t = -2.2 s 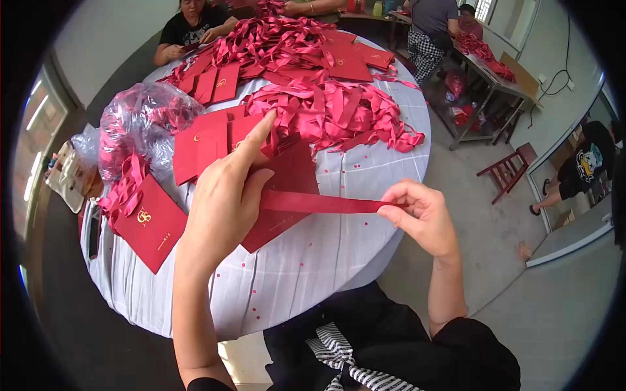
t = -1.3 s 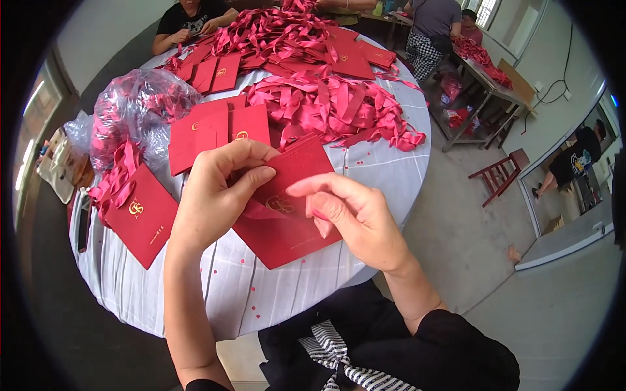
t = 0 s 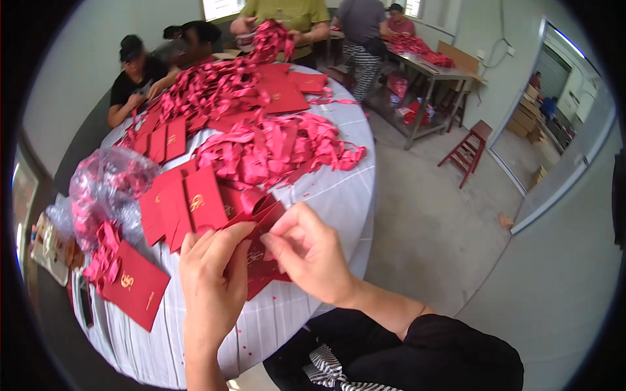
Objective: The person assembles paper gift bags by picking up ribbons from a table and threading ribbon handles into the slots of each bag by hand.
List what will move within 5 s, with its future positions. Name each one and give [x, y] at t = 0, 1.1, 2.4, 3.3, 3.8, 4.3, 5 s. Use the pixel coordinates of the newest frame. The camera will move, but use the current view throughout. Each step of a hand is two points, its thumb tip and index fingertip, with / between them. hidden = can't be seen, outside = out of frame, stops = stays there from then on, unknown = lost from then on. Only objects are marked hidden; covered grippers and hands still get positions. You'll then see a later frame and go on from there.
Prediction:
red paper gift bag: [259, 254] [275, 255] [277, 251] [279, 246] [252, 261] [254, 275] [251, 288]
pink satin ribbon: [266, 256] [302, 269] [260, 205] [272, 179] [260, 198] [241, 244] [238, 259]
left hand: [243, 243]/[247, 227] [258, 253]/[255, 243] [261, 250]/[261, 242] [272, 251]/[265, 251] [162, 236]/[167, 242] [206, 226]/[212, 240] [200, 249]/[208, 245]
right hand: [268, 237]/[278, 235] [270, 238]/[271, 232] [263, 211]/[257, 232] [262, 137]/[244, 159] [256, 201]/[251, 217] [251, 204]/[252, 218] [255, 230]/[248, 228]

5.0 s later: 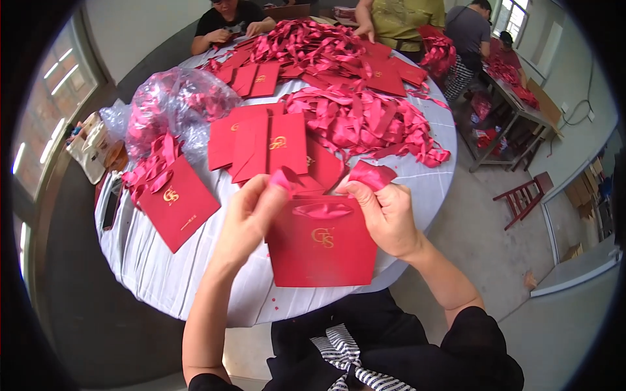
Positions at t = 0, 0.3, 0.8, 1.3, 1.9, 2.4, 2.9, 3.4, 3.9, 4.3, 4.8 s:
red paper gift bag: [321, 241] [271, 235] [195, 215] stops
pink satin ribbon: [323, 208] [262, 208] [166, 193] stops
pink satin ribbon: hidden hidden hidden hidden hidden hidden hidden hidden [265, 225] [270, 236] [343, 213]
left hand: [283, 185]/[288, 185] [247, 216]/[233, 196] [135, 216]/[127, 212] [123, 209]/[110, 212] [126, 198]/[105, 197] [163, 231]/[158, 218] [185, 256]/[180, 242] [184, 256]/[178, 241] [230, 279]/[198, 225] [255, 269]/[263, 281] [311, 242]/[315, 259]
right hand: [349, 186]/[342, 183] [291, 171]/[283, 167] [246, 172]/[244, 167] [279, 170]/[274, 175] [293, 166]/[286, 169] [369, 133]/[374, 112] [378, 120]/[376, 114] [393, 105]/[385, 84] [274, 220]/[235, 204] [305, 193]/[266, 174] [383, 192]/[373, 188]

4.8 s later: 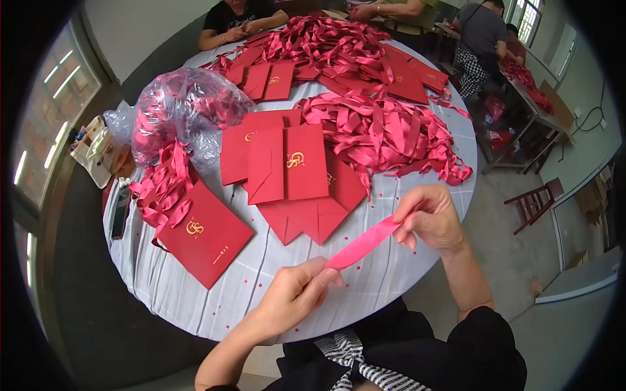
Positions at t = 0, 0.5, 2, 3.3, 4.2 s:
red paper gift bag: [287, 163] [279, 167] [314, 237] [346, 204] [370, 194]
pink satin ribbon: [364, 243] [455, 218] [350, 237] [384, 238] [396, 268]
left hand: [331, 270]/[334, 284] [295, 149]/[305, 118] [274, 245]/[280, 233] [305, 223]/[309, 209] [347, 238]/[352, 210]
right hand: [407, 225]/[397, 220] [475, 178]/[460, 181] [362, 236]/[358, 226] [331, 220]/[343, 217] [370, 217]/[372, 220]

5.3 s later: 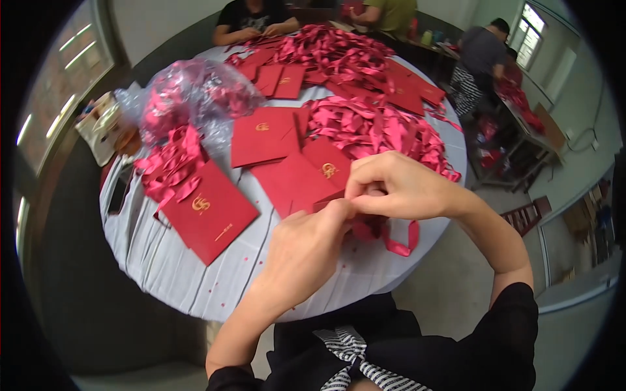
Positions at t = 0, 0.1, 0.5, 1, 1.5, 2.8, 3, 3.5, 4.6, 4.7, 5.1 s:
red paper gift bag: [352, 217] [360, 220] [367, 215] [377, 215] [355, 203] [362, 197] [350, 196] [355, 199] [370, 206] [370, 207] [363, 209]
pink satin ribbon: [396, 242] [400, 244] [391, 244] [349, 210] [320, 176] [378, 219] [355, 212] [341, 216] [384, 205] [380, 205] [373, 204]
left hand: [341, 230]/[347, 212] [342, 229]/[348, 211] [336, 233]/[344, 221] [353, 238]/[363, 220] [334, 214]/[340, 200] [354, 177]/[355, 171] [340, 172]/[341, 165] [348, 184]/[355, 172] [351, 188]/[357, 169] [351, 186]/[357, 166] [348, 190]/[356, 177]
right hand: [359, 208]/[359, 206] [356, 206]/[357, 206] [344, 181]/[343, 181] [318, 122]/[315, 131] [356, 217]/[377, 211] [412, 202]/[405, 206] [377, 194]/[363, 203] [368, 188]/[362, 200] [366, 180]/[378, 183] [364, 179]/[371, 178] [356, 175]/[364, 180]

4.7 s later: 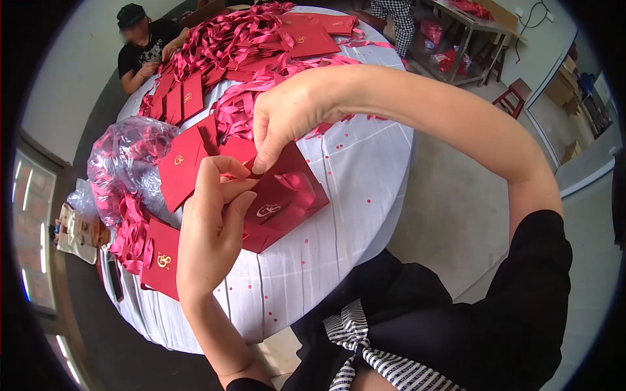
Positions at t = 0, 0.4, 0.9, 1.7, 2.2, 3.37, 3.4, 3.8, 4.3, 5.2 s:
red paper gift bag: [277, 202] [275, 205] [280, 202] [288, 206] [235, 193] [272, 232] [271, 230] [262, 226] stops
pink satin ribbon: [296, 188] [290, 189] [255, 140] [271, 150] hidden [241, 219] [245, 215] [269, 163] [270, 190] [208, 200]
left hand: [245, 191]/[236, 170] [249, 193]/[247, 178] [245, 196]/[248, 184] [269, 196]/[263, 187] [181, 190]/[193, 162] [233, 264]/[234, 247] [235, 265]/[236, 247] [239, 265]/[238, 257] [236, 266]/[238, 256] [235, 222]/[231, 220]
right hand: [260, 173]/[274, 163] [255, 170]/[268, 170] [236, 92]/[241, 99] [261, 149]/[287, 161] [247, 184]/[233, 184] [271, 190]/[260, 196] [273, 184]/[263, 189] [260, 123]/[263, 128] [308, 88]/[329, 89] [240, 229]/[212, 199]

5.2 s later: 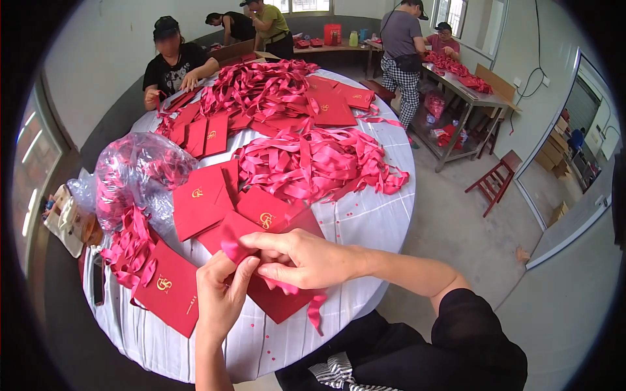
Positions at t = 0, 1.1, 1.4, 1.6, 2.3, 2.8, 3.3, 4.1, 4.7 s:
red paper gift bag: [284, 274] [282, 271] [284, 269] [281, 267] [282, 255] [280, 256] [282, 279] [294, 262] [289, 264]
pink satin ribbon: [233, 239] hidden hidden hidden [234, 241] [235, 248] [248, 246] hidden hidden
pink satin ribbon: [298, 291] [299, 311] [300, 319] [299, 320] [297, 324] [299, 328] [297, 303] [288, 303] [282, 283]
left hand: [256, 264]/[251, 262] [243, 262]/[250, 247] [246, 261]/[251, 247] [245, 261]/[251, 246] [249, 268]/[248, 248] [253, 273]/[259, 252] [260, 274]/[247, 257] [275, 279]/[267, 275] [272, 277]/[269, 263]
right hand: [263, 271]/[239, 239] [274, 257]/[280, 257] [271, 260]/[283, 260] [269, 260]/[273, 258] [269, 266]/[274, 264] [258, 265]/[265, 263] [270, 260]/[283, 255] [238, 244]/[243, 245] [250, 195]/[256, 192]

